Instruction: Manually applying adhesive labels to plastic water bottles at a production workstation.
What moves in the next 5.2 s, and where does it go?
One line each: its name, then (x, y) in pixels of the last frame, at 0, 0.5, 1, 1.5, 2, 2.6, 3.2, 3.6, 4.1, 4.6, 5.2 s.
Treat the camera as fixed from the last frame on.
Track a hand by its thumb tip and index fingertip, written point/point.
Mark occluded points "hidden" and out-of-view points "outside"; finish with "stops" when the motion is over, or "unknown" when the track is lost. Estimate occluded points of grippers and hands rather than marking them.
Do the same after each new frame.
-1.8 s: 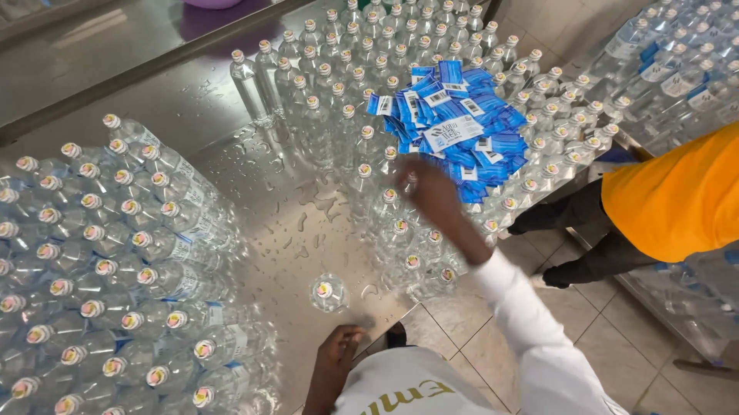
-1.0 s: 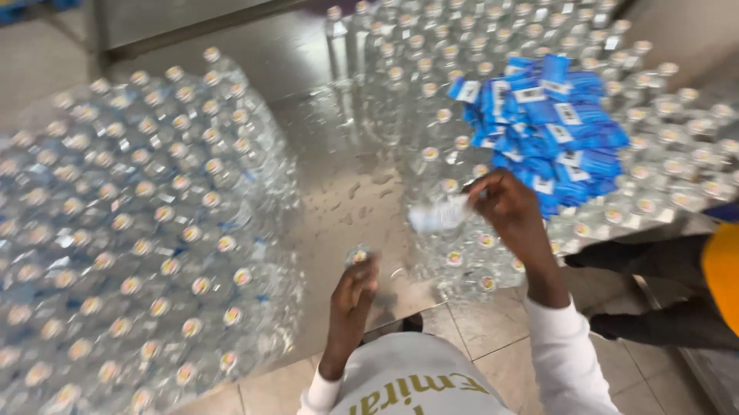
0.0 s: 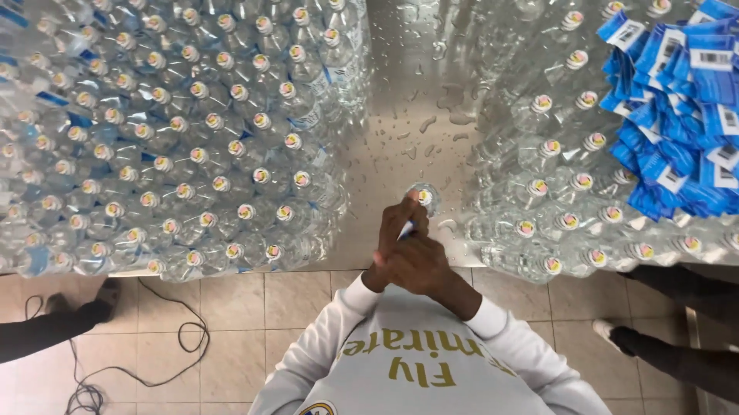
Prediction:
blue and white sleeve label: (406, 231) (414, 227) (416, 232) (451, 240) (430, 215) (414, 191) (420, 196) stops
left hand: (389, 239)/(417, 211) (420, 229)/(417, 210) (423, 229)/(414, 211) (415, 226)/(421, 226) (416, 194)/(418, 181) (409, 197)/(411, 175) (405, 194)/(408, 176) (408, 193)/(411, 178) (408, 196)/(408, 178) (409, 191)/(412, 176) (401, 202)/(406, 180)
right hand: (391, 249)/(403, 254) (432, 190)/(441, 212) (421, 239)/(424, 218) (465, 225)/(475, 232) (442, 218)/(444, 212) (409, 228)/(418, 220) (431, 216)/(430, 210) (436, 200)/(430, 185) (444, 202)/(433, 182) (442, 199)/(439, 171) (445, 205)/(440, 182)

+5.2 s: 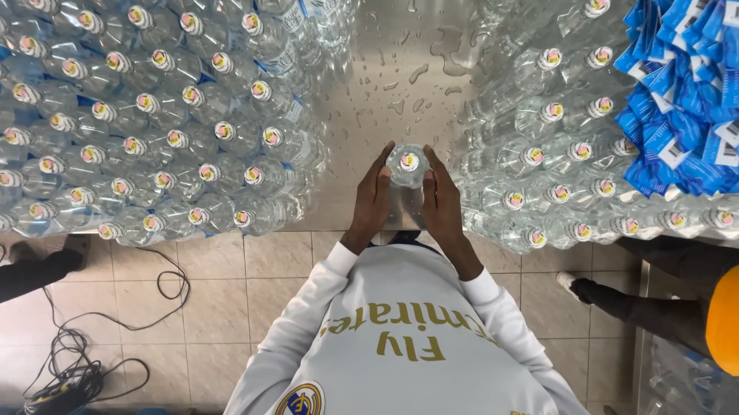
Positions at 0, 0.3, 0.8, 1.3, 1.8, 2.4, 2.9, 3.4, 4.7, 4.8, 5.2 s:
clear plastic water bottle: (408, 165) (408, 165) (407, 166) (377, 128) (311, 48) (315, 44) stops
blue and white sleeve label: (408, 168) (407, 170) (407, 170) (378, 135) (352, 98) (320, 53) stops
clear plastic water bottle: hidden hidden hidden hidden hidden outside (420, 132) (422, 169) stops
blue and white sleeve label: hidden hidden hidden hidden hidden hidden hidden hidden (439, 171) (414, 173) (420, 219)
left hand: (384, 168)/(390, 143) (380, 168)/(389, 146) (378, 174)/(382, 165) (349, 168)/(347, 165) (359, 207)/(364, 201) (349, 223)/(360, 222) (382, 228)/(391, 226) (406, 241)/(414, 238) (432, 185)/(428, 166) (405, 170)/(401, 162) (432, 198)/(418, 177)
right hand: (431, 174)/(428, 147) (433, 170)/(428, 148) (426, 183)/(431, 154) (363, 154)/(391, 124) (319, 80)/(337, 35) outside (429, 129)/(444, 111) (561, 119)/(563, 98) (475, 188)/(482, 179) (456, 198)/(455, 186) (429, 169)/(443, 186)

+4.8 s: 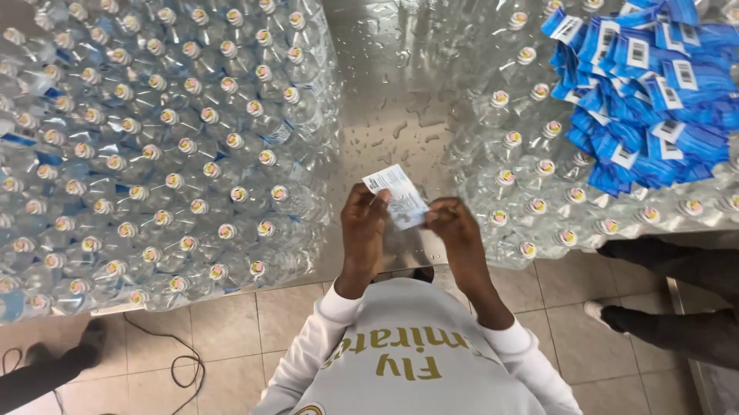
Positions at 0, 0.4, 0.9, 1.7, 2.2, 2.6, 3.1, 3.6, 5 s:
blue and white sleeve label: (397, 196) (410, 236) (377, 222) (414, 221) (417, 222) (416, 223) (428, 209) (423, 207) (403, 196)
left hand: (389, 193)/(385, 188) (416, 215)/(402, 201) (350, 241)/(378, 185) (424, 222)/(411, 200) (431, 221)/(419, 215) (422, 221)/(414, 218) (419, 237)/(413, 202) (415, 221)/(411, 190) (407, 195)/(405, 178)
right hand: (437, 213)/(434, 203) (409, 191)/(425, 205) (363, 252)/(372, 254) (441, 181)/(445, 212) (444, 180)/(430, 195) (435, 195)/(430, 199) (439, 207)/(443, 212) (441, 203)/(423, 197) (405, 216)/(415, 211)

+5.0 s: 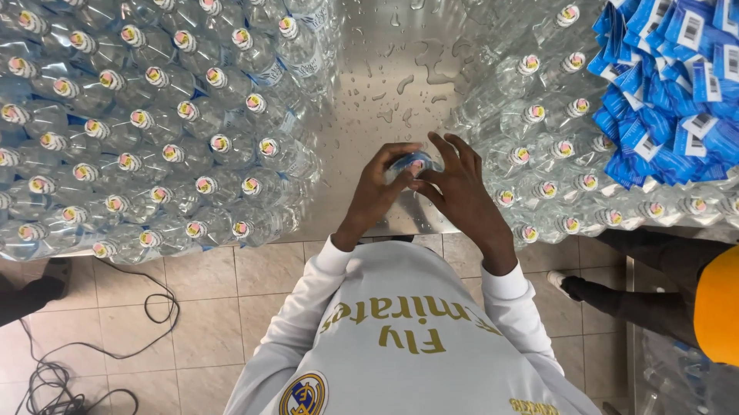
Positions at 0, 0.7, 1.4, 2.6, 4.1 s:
left hand: (417, 166)/(416, 146) (401, 164)/(414, 141) (404, 160)/(410, 134) (399, 170)/(409, 139) (389, 169)/(396, 146)
right hand: (410, 187)/(421, 182) (435, 168)/(435, 160) (428, 176)/(420, 149) (418, 189)/(423, 186) (434, 173)/(434, 149)

